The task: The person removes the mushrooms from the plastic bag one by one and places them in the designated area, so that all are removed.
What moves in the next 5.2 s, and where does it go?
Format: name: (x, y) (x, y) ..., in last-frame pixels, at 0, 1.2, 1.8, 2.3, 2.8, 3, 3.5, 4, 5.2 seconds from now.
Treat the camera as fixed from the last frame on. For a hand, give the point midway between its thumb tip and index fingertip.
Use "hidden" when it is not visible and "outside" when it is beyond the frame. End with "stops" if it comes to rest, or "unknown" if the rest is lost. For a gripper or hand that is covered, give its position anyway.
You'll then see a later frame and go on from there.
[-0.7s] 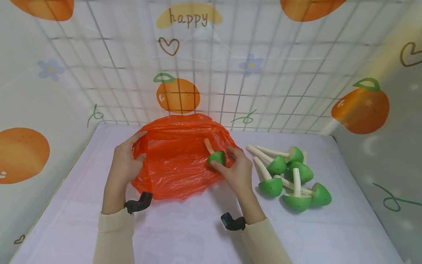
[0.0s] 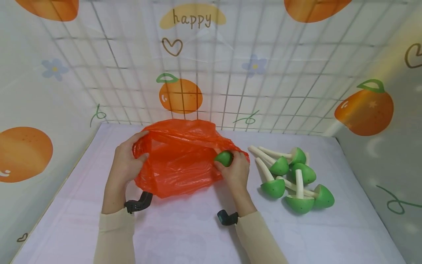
green-capped toy mushroom with white stem: (223, 157) (226, 159) (259, 154) (286, 158) (308, 158) (302, 153) (282, 143) (275, 145) hidden
right hand: (235, 156) (241, 158) (273, 153) (301, 153) (321, 154) (315, 150) (296, 141) (288, 143) unknown

